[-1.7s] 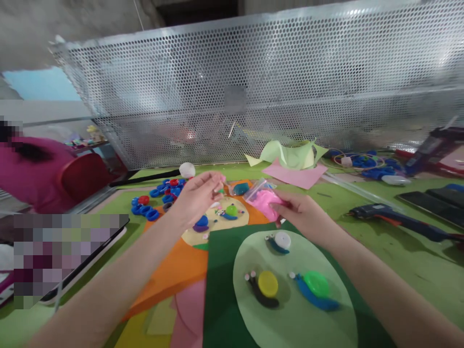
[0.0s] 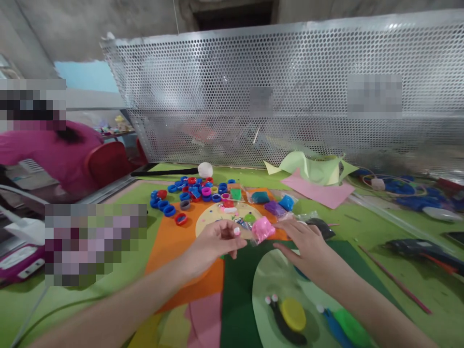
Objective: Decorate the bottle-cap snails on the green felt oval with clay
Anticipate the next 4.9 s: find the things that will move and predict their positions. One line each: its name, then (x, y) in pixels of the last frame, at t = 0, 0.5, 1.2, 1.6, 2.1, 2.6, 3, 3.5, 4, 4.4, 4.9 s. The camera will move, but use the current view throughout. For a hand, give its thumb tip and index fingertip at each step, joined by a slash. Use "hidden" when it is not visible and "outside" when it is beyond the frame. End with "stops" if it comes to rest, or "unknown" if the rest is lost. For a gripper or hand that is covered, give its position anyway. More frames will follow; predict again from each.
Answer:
bag of white clay: hidden (302, 229) (300, 232) (299, 230) (274, 239) (249, 272) (247, 287) (299, 224) (293, 223) (286, 223) (286, 223)
small piece of pale pink clay: (236, 231) (243, 241) hidden hidden hidden hidden hidden hidden hidden hidden hidden
left hand: (250, 240)/(239, 236) (249, 244)/(244, 244) (247, 244)/(246, 249) (246, 247)/(248, 250) (251, 246)/(250, 248) (248, 252)/(228, 271) (249, 275)/(231, 293) (234, 233)/(245, 226) (246, 227)/(245, 228) (248, 234)/(248, 239) (254, 242)/(255, 247)
right hand: (277, 241)/(271, 228) (296, 227)/(293, 221) (288, 216)/(287, 216) (289, 214)/(292, 216) (269, 222)/(275, 225) (256, 244)/(254, 245) (257, 268)/(253, 267) (292, 202)/(287, 201) (265, 236)/(255, 227) (266, 236)/(258, 236) (265, 240)/(263, 245)

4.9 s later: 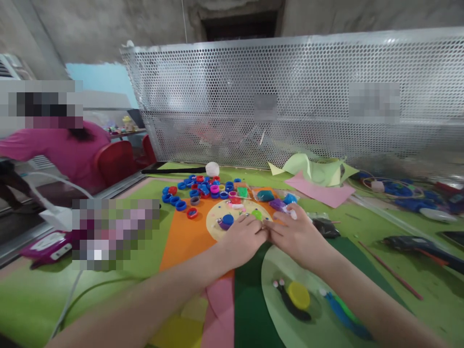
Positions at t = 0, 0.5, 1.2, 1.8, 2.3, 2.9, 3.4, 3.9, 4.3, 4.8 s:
small piece of pale pink clay: hidden (251, 231) (267, 245) (270, 241) (267, 247) (268, 248) stops
left hand: (261, 234)/(263, 239) (251, 231)/(263, 224) (273, 239)/(282, 259) (270, 245)/(276, 259) (269, 250)/(277, 266) (272, 252)/(283, 270) (272, 254)/(282, 268) (274, 255)/(281, 275) stops
right hand: (273, 231)/(270, 236) (273, 232)/(265, 213) (268, 246)/(263, 243) (276, 235)/(275, 240) (269, 246)/(263, 247) (268, 248)/(263, 248) (269, 248)/(264, 245) (269, 250)/(264, 250) (269, 251)/(261, 243) (270, 249)/(261, 246)

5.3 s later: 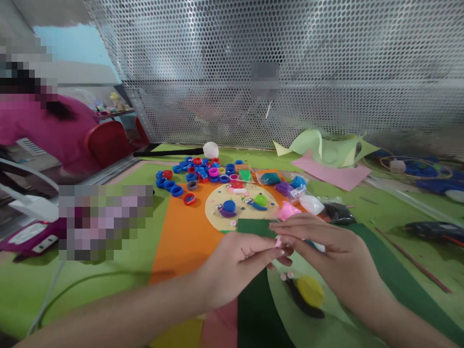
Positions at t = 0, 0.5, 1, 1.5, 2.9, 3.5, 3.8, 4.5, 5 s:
small piece of pale pink clay: (279, 242) (280, 251) (273, 239) (264, 242) hidden (280, 236) (279, 243) hidden hidden
left hand: (285, 250)/(296, 268) (285, 254)/(295, 272) (290, 242)/(305, 252) (283, 245)/(287, 260) (285, 243)/(280, 258) (282, 231)/(279, 253) (285, 241)/(301, 254) (271, 229)/(281, 244) (272, 235)/(280, 250)
right hand: (286, 234)/(273, 232) (282, 238)/(268, 231) (282, 238)/(263, 232) (278, 250)/(261, 242) (279, 247)/(274, 252) (290, 233)/(287, 238) (282, 243)/(271, 233) (307, 209)/(295, 204) (322, 189)/(322, 215)

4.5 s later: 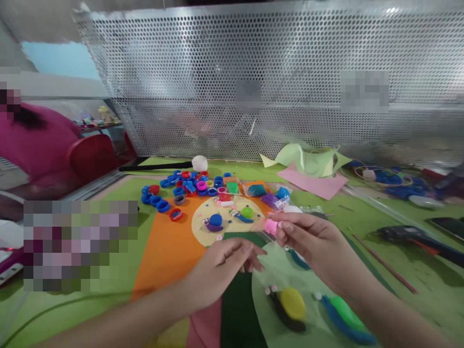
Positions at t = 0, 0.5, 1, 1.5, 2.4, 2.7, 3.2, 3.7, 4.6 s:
small piece of pale pink clay: hidden hidden hidden (257, 264) (258, 266) (255, 259) (254, 264) (256, 257) (266, 253)
left hand: (253, 243)/(264, 258) (255, 249)/(263, 264) (258, 261)/(260, 247) (257, 271)/(265, 257) (249, 259)/(264, 249) (247, 255)/(259, 231) (255, 264)/(261, 242) (251, 257)/(264, 233) (265, 251)/(258, 212)
right hand: (282, 223)/(273, 218) (295, 203)/(297, 227) (271, 249)/(274, 240) (260, 266)/(258, 274) (255, 263)/(250, 276) (269, 238)/(264, 240) (263, 243)/(268, 249) (281, 214)/(277, 233) (271, 252)/(270, 268)

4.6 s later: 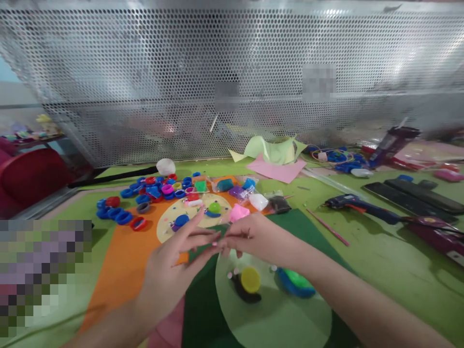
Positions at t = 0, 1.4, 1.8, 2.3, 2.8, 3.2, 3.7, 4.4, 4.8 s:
small piece of pale pink clay: (215, 244) (198, 245) (207, 241) (213, 240) hidden hidden hidden hidden hidden
left hand: (216, 242)/(207, 207) (203, 242)/(199, 217) (207, 242)/(206, 236) (216, 241)/(220, 236) (264, 241)/(255, 243) (264, 236)/(273, 238) (268, 242)/(277, 245) (276, 250)/(284, 258) (280, 258)/(288, 256)
right hand: (222, 242)/(222, 257) (237, 205)/(234, 215) (245, 198)/(246, 202) (260, 193)/(261, 203) (270, 200)/(269, 204) (268, 199)/(277, 207) (270, 198)/(278, 207) stops

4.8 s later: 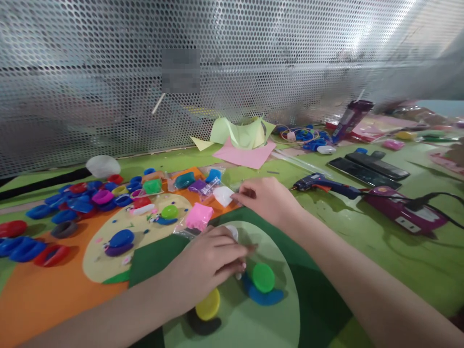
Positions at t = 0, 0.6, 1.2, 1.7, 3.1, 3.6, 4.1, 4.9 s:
left hand: (244, 266)/(254, 261) (233, 257)/(265, 240) (228, 269)/(259, 238) (226, 269)/(259, 237) (219, 277)/(237, 216) (224, 290)/(241, 225) (230, 286)/(250, 236) (221, 289)/(253, 234)
right hand: (235, 196)/(245, 204) (236, 196)/(246, 205) (235, 197)/(245, 205) (236, 197)/(245, 205) (235, 199)/(243, 207) (242, 229)/(256, 239) (247, 242)/(258, 265) (245, 249)/(250, 271)

